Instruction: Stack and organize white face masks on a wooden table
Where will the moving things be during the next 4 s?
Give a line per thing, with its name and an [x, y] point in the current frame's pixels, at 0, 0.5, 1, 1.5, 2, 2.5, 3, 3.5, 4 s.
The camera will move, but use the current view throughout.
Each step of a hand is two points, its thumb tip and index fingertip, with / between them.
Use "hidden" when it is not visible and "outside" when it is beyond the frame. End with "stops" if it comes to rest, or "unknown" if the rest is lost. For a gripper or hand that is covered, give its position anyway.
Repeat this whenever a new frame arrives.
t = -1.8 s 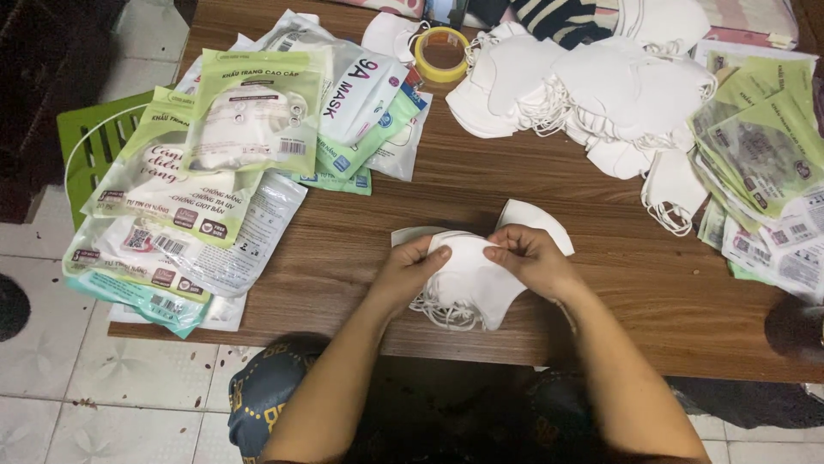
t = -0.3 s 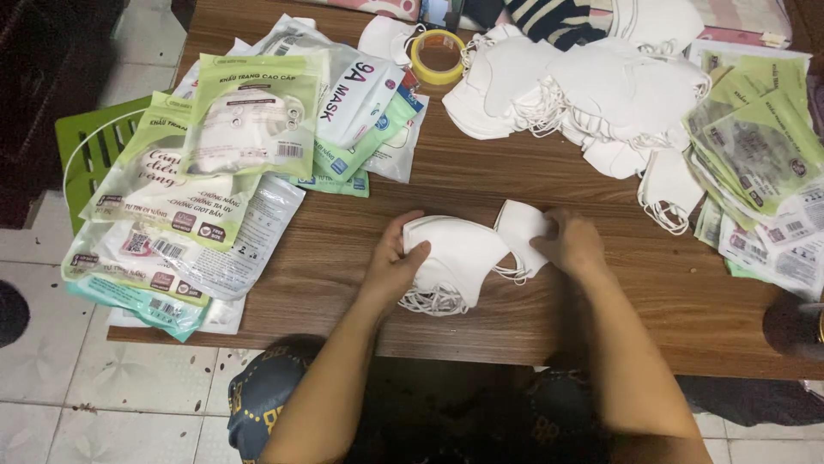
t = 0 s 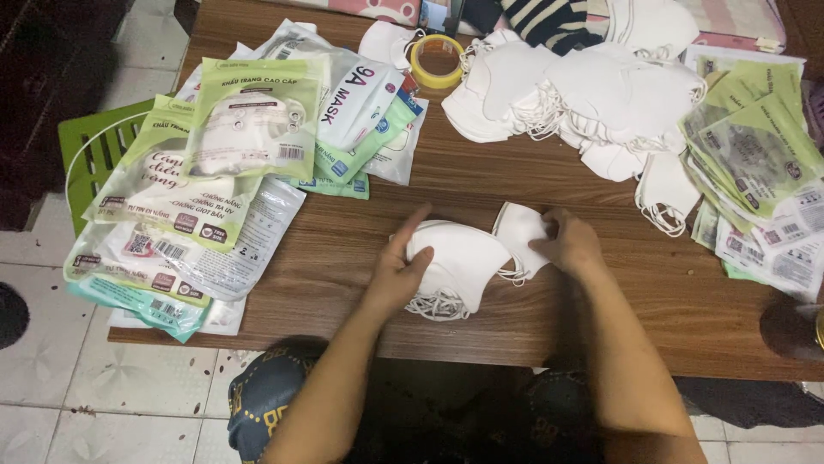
stack of white face masks: [453, 264] [449, 266] [441, 271] [456, 280] [441, 258] [443, 261] [445, 261] [440, 278] [457, 279]
white face mask: [521, 237] [532, 229] [503, 265] [468, 275] hidden hidden hidden hidden hidden
white face mask: hidden hidden [524, 221] [524, 221] [518, 237] [520, 243] [543, 216] [480, 268] [468, 271]
left hand: [430, 249]/[427, 210] [431, 252]/[446, 241] [440, 255]/[448, 240] [448, 250]/[450, 249] [418, 230]/[421, 229] [420, 234]/[423, 232] [419, 234]/[423, 233] [431, 245]/[440, 247] [441, 242]/[449, 257]
right hand: [532, 243]/[545, 221] [538, 235]/[551, 222] [507, 257]/[510, 237] [475, 272]/[477, 254] [534, 232]/[545, 213] [534, 234]/[540, 224] [570, 201]/[577, 196] [493, 247]/[495, 238] [485, 248]/[489, 240]

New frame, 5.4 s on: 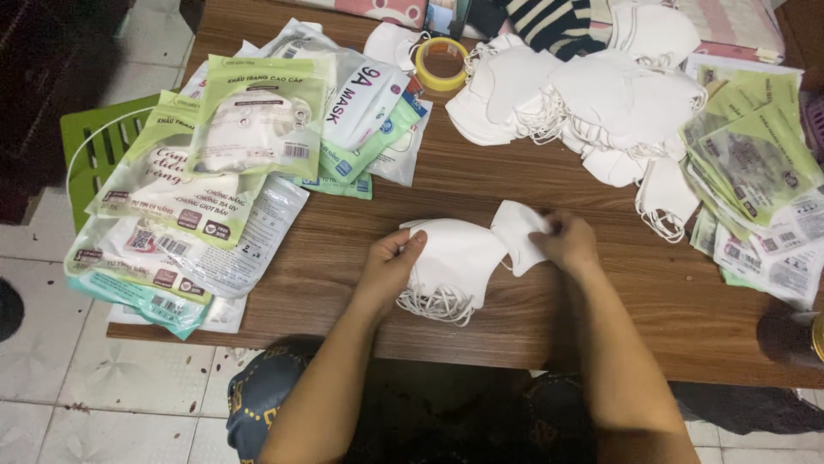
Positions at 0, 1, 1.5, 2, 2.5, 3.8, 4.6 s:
stack of white face masks: [451, 266] [465, 278] [446, 255] [380, 220] [434, 251] [452, 272] [450, 283]
small pile of white face masks: [407, 240] [407, 240] [415, 249] [426, 261] [512, 250] [542, 253] [542, 253]
white face mask: [520, 235] [476, 275] hidden hidden hidden hidden hidden
white face mask: hidden hidden hidden hidden hidden [525, 245] [554, 245]
left hand: [423, 235]/[431, 234] [447, 250]/[456, 258] [419, 235]/[427, 236] [331, 204]/[346, 193] [398, 226]/[407, 224] [431, 242]/[440, 235] [432, 241]/[442, 241]
right hand: [535, 238]/[544, 223] [492, 258]/[496, 253] [502, 231]/[499, 229] [401, 298]/[417, 291] [522, 255]/[509, 250] [541, 226]/[543, 221] [573, 218]/[572, 212]

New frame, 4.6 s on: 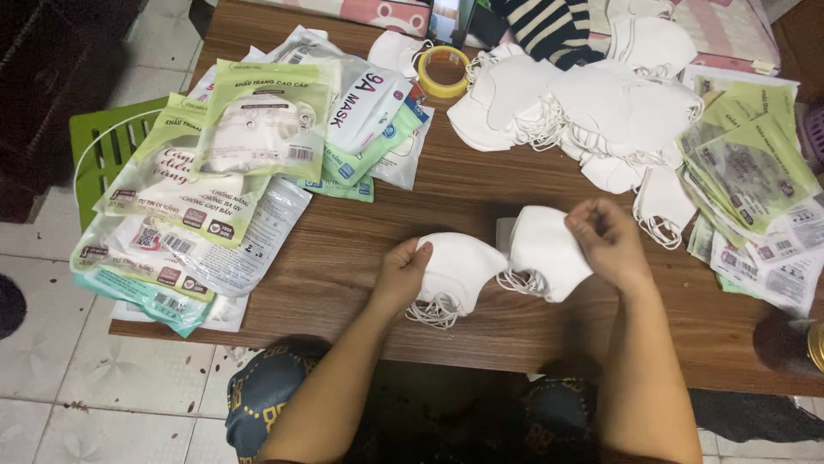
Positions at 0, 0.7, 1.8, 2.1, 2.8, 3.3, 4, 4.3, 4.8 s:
stack of white face masks: [457, 264] [464, 285] [458, 276] [444, 260] [434, 257] [438, 259] stops
white face mask: [551, 250] [474, 280] hidden hidden hidden hidden hidden hidden hidden
white face mask: hidden [537, 243] [537, 243] [537, 243] [537, 243] [530, 258] [534, 260] [540, 262] [564, 253]
left hand: [431, 245]/[441, 245] [439, 249]/[453, 249] [445, 258]/[448, 245] [422, 238]/[423, 225] [412, 232]/[412, 220] [414, 236]/[415, 221] [418, 242]/[419, 229] stops
right hand: [569, 224]/[568, 218] [486, 248]/[485, 242] [484, 253]/[486, 236] [529, 246]/[544, 214] [535, 243]/[539, 231] [531, 253]/[536, 230] [529, 256]/[532, 236] [531, 259]/[532, 243] [546, 236]/[552, 227]

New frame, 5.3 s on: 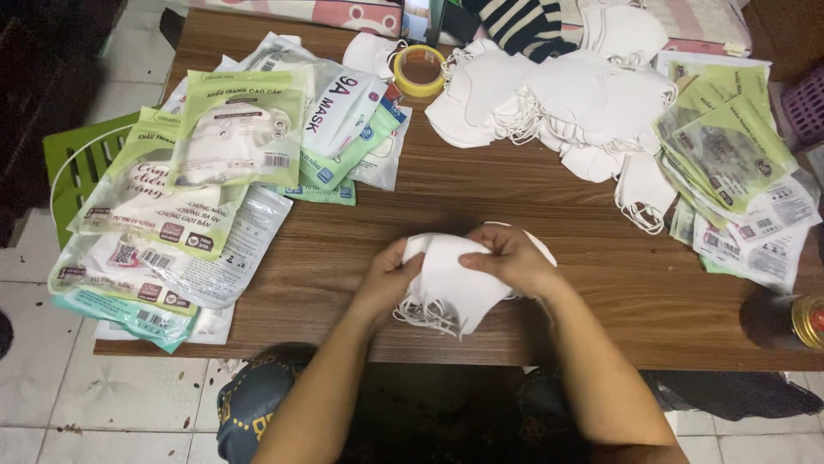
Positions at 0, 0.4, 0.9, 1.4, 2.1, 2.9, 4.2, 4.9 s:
stack of white face masks: [444, 281] [452, 287] [451, 284] [443, 270] [426, 258] [429, 261] [451, 276] [437, 261]
white face mask: hidden [535, 246] [535, 246] [535, 246] [512, 243] [528, 230] [457, 269] hidden
left hand: [424, 254]/[428, 244] [437, 260]/[443, 252] [444, 270]/[445, 253] [428, 255]/[428, 239] [403, 239]/[401, 225] [408, 242]/[407, 229] [437, 259]/[437, 244] [414, 255]/[413, 223]
right hand: [461, 265]/[462, 251] [456, 272]/[457, 255] [453, 267]/[458, 251] [467, 259]/[470, 241] [521, 250]/[529, 224] [549, 221]/[552, 209] [460, 263]/[472, 222] [514, 229]/[519, 213]

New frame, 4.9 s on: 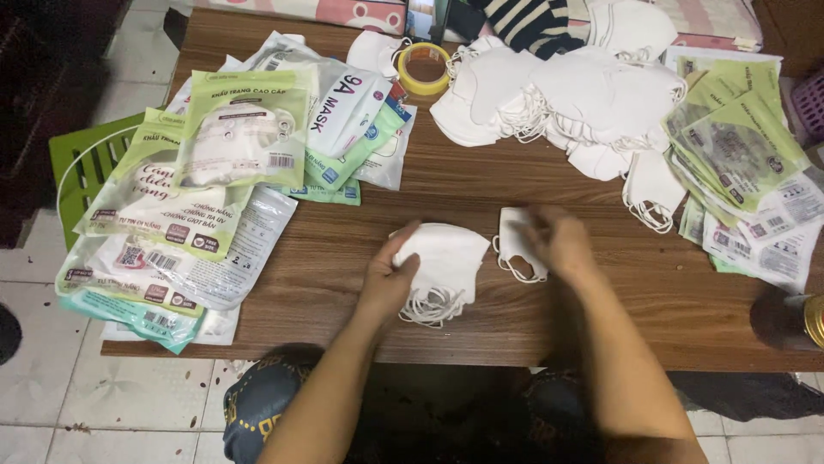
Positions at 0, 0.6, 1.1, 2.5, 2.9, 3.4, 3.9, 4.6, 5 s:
stack of white face masks: [442, 266] [441, 266] [437, 268] [441, 268] [437, 267] [438, 269] [450, 276] [453, 278] [457, 282]
white face mask: [519, 237] [524, 238] [535, 228] hidden hidden hidden hidden hidden hidden
white face mask: hidden hidden hidden [524, 239] [525, 240] [535, 233] [463, 271] [458, 275] [462, 278]
left hand: [418, 259]/[417, 226] [419, 258]/[426, 235] [419, 258]/[422, 235] [413, 238]/[418, 240] [404, 235]/[416, 238] [408, 237]/[416, 239] [419, 241]/[431, 248] [429, 249]/[441, 249] [438, 252]/[448, 251]
right hand: [520, 231]/[524, 215] [529, 243]/[546, 211] [555, 214]/[559, 213] [530, 239]/[550, 212] [529, 242]/[546, 224] [552, 221]/[556, 214] [477, 257]/[478, 253] [465, 260]/[471, 239] [468, 255]/[472, 240]

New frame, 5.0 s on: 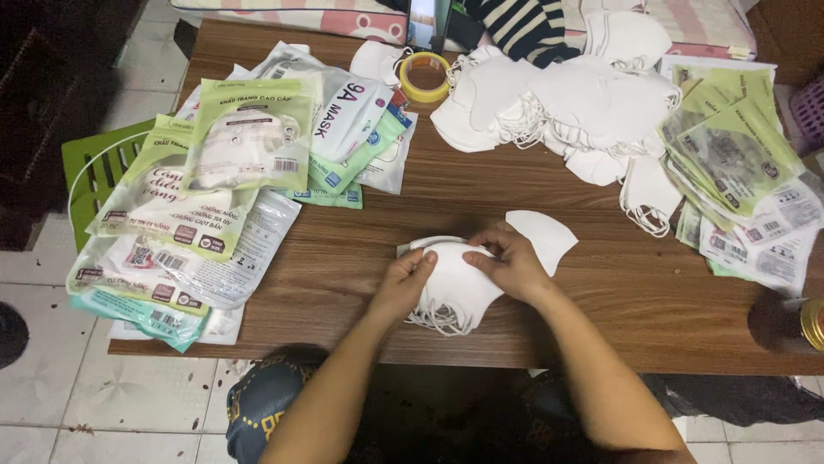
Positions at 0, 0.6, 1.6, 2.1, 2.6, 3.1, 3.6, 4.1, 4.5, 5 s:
stack of white face masks: hidden hidden hidden hidden hidden hidden hidden [439, 282] [450, 265] [514, 250]
stack of white face masks: [455, 284] [458, 284] [456, 283] [447, 276] [444, 274] [444, 276] [454, 282] [389, 234] [391, 234] [428, 259]
white face mask: [543, 237] [543, 237] [543, 237] [531, 240] [528, 227] [472, 275] [462, 279] hidden hidden hidden
left hand: [436, 254]/[447, 253] [435, 254]/[447, 266] [435, 252]/[442, 272] [424, 246]/[430, 256] [420, 245]/[425, 245] [424, 248]/[435, 248] [432, 255]/[443, 260] [349, 218]/[366, 216] [349, 218]/[367, 214] [395, 237]/[407, 243]
right hand: [465, 257]/[469, 243] [467, 254]/[469, 244] [481, 243]/[482, 234] [536, 243]/[552, 213] [532, 231]/[536, 218] [471, 270]/[468, 249] [457, 277]/[457, 259] [479, 246]/[479, 239] [418, 307]/[423, 296] [495, 259]/[496, 252]

